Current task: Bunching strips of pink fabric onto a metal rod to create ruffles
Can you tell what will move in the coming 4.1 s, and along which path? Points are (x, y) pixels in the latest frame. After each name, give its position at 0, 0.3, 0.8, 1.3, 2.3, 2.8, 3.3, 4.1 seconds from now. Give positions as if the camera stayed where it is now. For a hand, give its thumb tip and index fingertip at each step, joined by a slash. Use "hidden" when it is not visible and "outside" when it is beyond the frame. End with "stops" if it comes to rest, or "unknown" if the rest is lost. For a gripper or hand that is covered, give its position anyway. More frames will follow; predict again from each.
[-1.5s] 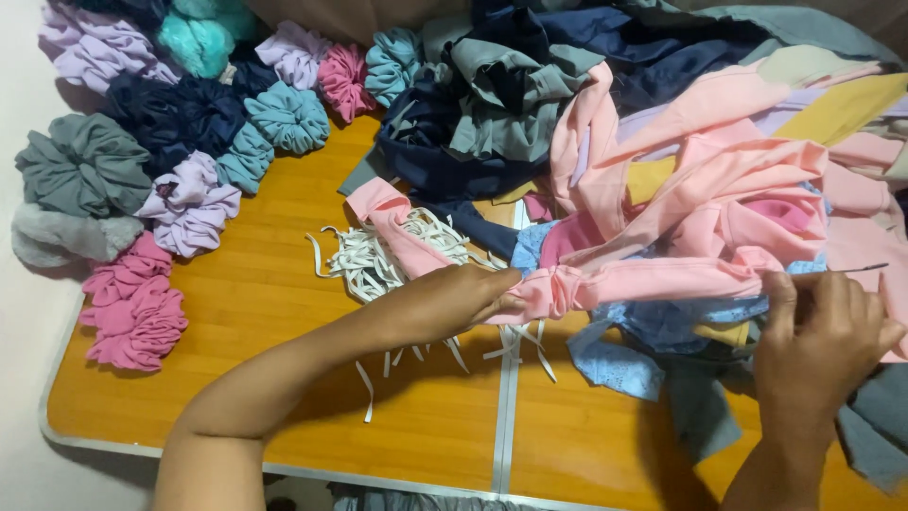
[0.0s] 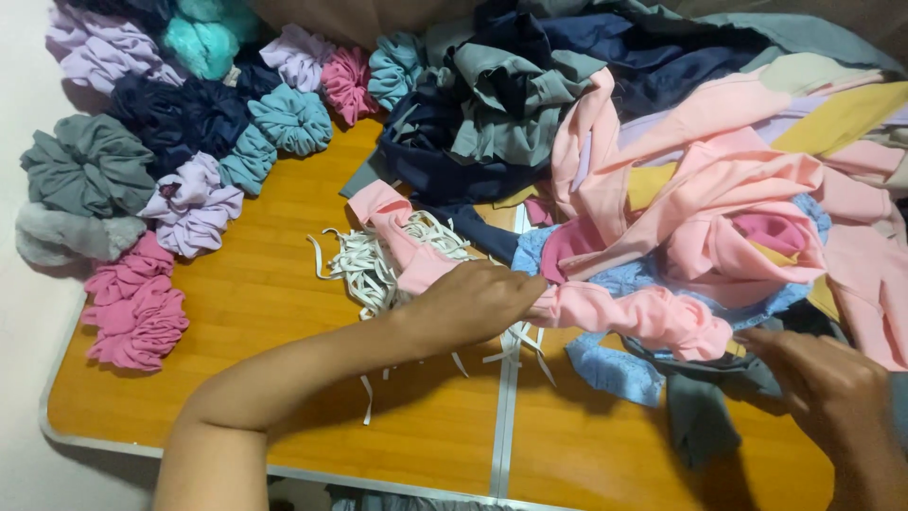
pink fabric tube: (575, 304) (602, 334) (551, 328) (585, 325) (567, 312) (570, 308) (597, 324) (577, 325)
left hand: (543, 312)/(520, 299) (605, 346)/(567, 323) (467, 329)/(456, 310) (585, 336)/(544, 307) (509, 291)/(520, 299) (496, 278)/(487, 274) (579, 318)/(567, 314) (470, 305)/(479, 289)
right hand: (752, 359)/(744, 340) (729, 380)/(717, 358) (764, 391)/(731, 368) (719, 376)/(711, 356) (728, 372)/(718, 356) (754, 383)/(740, 363) (736, 370)/(718, 359) (742, 388)/(733, 363)

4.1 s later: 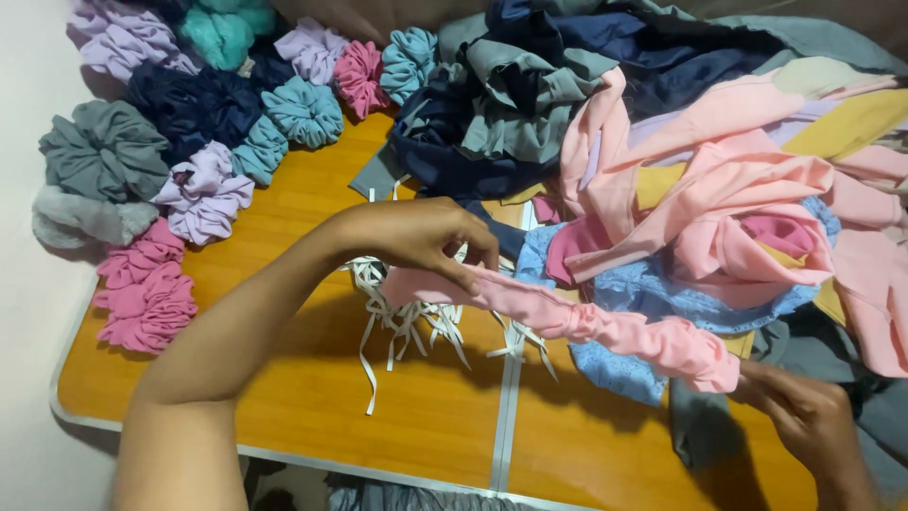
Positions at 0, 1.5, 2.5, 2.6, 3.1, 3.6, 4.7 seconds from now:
pink fabric tube: (582, 322) (584, 320) (581, 323) (581, 323) (598, 315) (590, 303) (580, 309)
thin metal rod with loop end: hidden hidden (741, 367) hidden hidden hidden (719, 378)
left hand: (477, 298)/(486, 283) (513, 286)/(506, 268) (502, 306)/(506, 261) (463, 292)/(466, 280) (513, 309)/(512, 305) (503, 302)/(596, 253) (483, 270)/(485, 248)
right hand: (745, 391)/(737, 366) (776, 399)/(759, 372) (756, 395)/(741, 371) (758, 395)/(741, 373) (756, 385)/(741, 366) (730, 383)/(721, 359) (723, 391)/(714, 374)

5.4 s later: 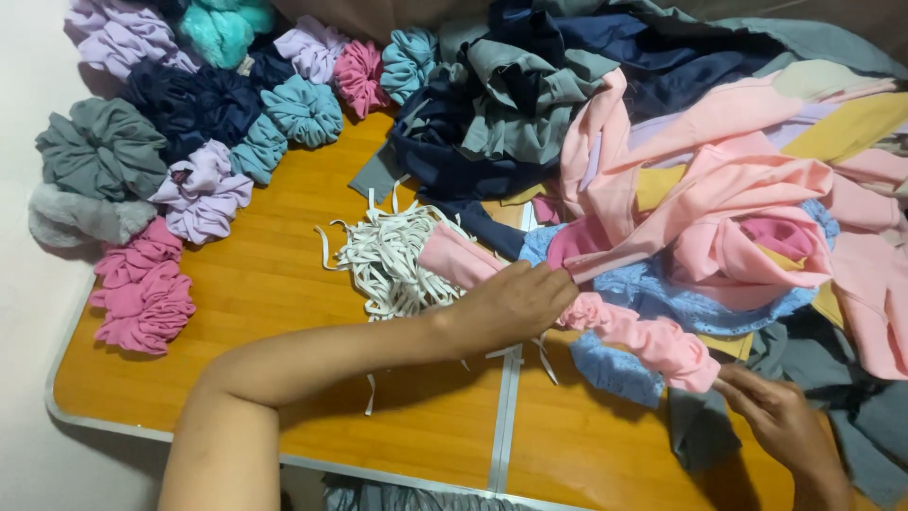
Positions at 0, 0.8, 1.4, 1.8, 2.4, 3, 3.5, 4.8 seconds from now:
pink fabric tube: (585, 312) (593, 314) (581, 302) (591, 305) (591, 310) (583, 316) (520, 277) (541, 278)
thin metal rod with loop end: (718, 378) (706, 372) (704, 369) (713, 370) (716, 375) (706, 374) (672, 363) (622, 346)
left hand: (545, 291)/(560, 292) (533, 296)/(519, 289) (445, 240)/(486, 208) (486, 258)/(502, 238) (478, 257)/(485, 248) (461, 272)/(467, 263) (382, 231)/(381, 220) (456, 228)/(458, 225)
right hand: (722, 392)/(711, 379) (712, 381)/(701, 375) (712, 382)/(699, 369) (716, 383)/(706, 373) (720, 392)/(709, 375) (716, 384)/(701, 379) (711, 372)/(686, 366) (618, 350)/(608, 333)

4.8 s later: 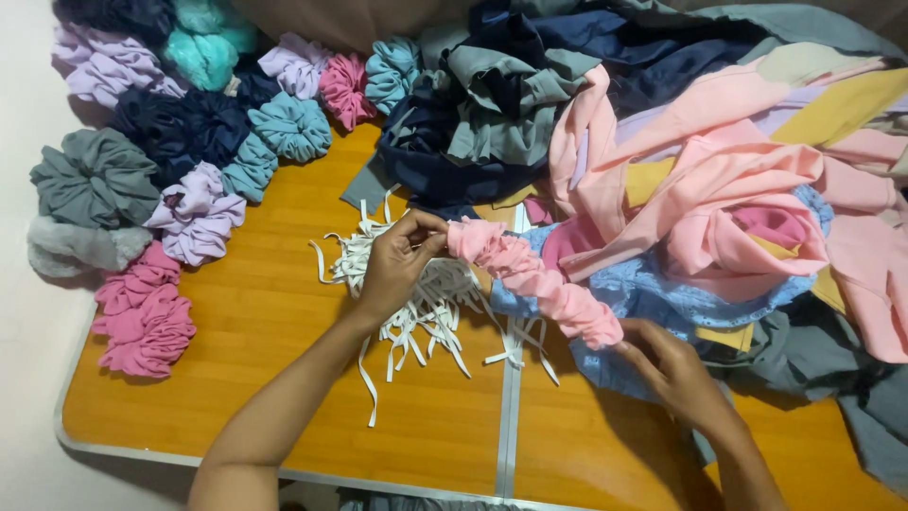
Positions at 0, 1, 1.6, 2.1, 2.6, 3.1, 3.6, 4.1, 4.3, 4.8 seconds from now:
pink fabric tube: (536, 281) (442, 213) (496, 269) (506, 282) (532, 303) (526, 301) (498, 306) (504, 331) (504, 334) (523, 300)
thin metal rod with loop end: (624, 343) hidden (722, 403) stops
left hand: (447, 236)/(449, 233) (398, 226)/(408, 214) (469, 248)/(486, 242) (414, 250)/(419, 232) (487, 287)/(475, 278) (477, 293)/(482, 293) (497, 326)/(475, 320) (482, 339)/(471, 335) (483, 334)/(468, 331) (433, 302)/(411, 283)
right hand: (619, 348)/(608, 331) (629, 329)/(627, 317) (502, 293)/(491, 257) (591, 332)/(588, 283) (499, 293)/(502, 294) (503, 289)/(502, 295) (505, 295)/(509, 304) (497, 308)/(502, 313) (495, 306)/(497, 315) (540, 309)/(537, 315)

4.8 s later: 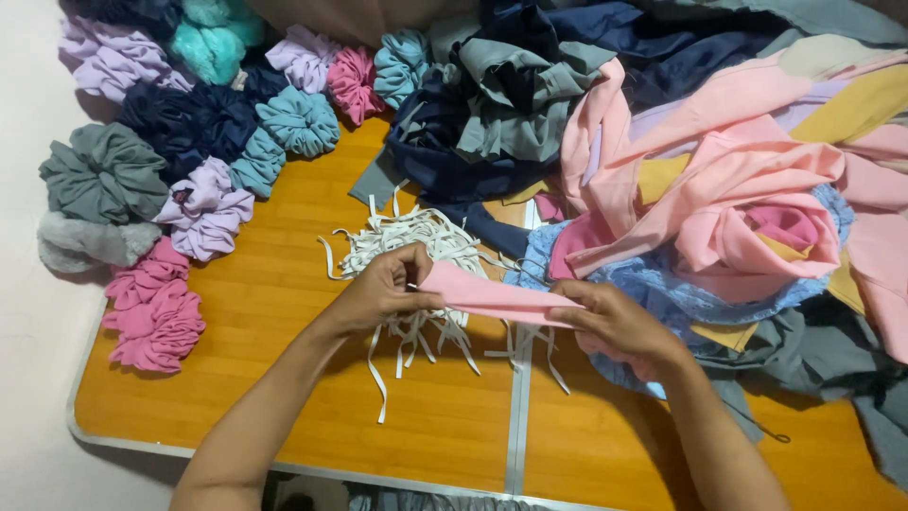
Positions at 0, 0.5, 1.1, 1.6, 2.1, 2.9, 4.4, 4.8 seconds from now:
pink fabric tube: (532, 304) (580, 288) (553, 304) (549, 322) (514, 335) (515, 353) (536, 318) (539, 326)
left hand: (442, 305)/(419, 286) (421, 276)/(412, 251) (485, 241)/(477, 230) (500, 308)/(488, 303) (488, 313)/(499, 313) (497, 342)/(492, 346) (428, 296)/(419, 274) (490, 327)/(499, 273)
right hand: (549, 313)/(546, 319) (582, 294)/(585, 295) (523, 244)/(519, 218) (525, 286)/(525, 278) (523, 313)/(501, 272) (523, 326)/(520, 319) (559, 329)/(564, 326) (532, 322)/(517, 309)

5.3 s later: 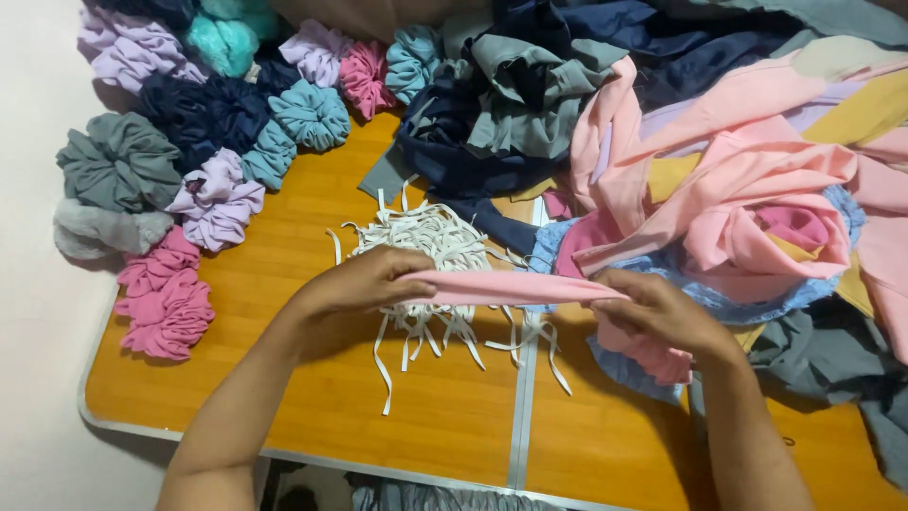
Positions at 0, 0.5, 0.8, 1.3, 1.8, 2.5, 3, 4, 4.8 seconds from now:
pink fabric tube: (553, 291) (553, 288) (516, 300) (454, 247) (513, 259) (491, 255) (466, 251) (474, 295) (483, 275)
left hand: (429, 294)/(444, 280) (408, 244)/(415, 236) (524, 322)/(534, 277) (345, 220)/(354, 227) (513, 266)/(517, 256) (470, 253)/(472, 237) (441, 230)/(435, 228) (516, 301)/(513, 303) (472, 308)/(477, 226)
right hand: (597, 305)/(591, 308) (607, 322)/(592, 308) (542, 324)/(536, 295) (576, 294)/(586, 276) (548, 289)/(549, 262) (551, 320)/(546, 247) (592, 323)/(577, 321) (477, 333)/(495, 269) (576, 348)/(569, 308)

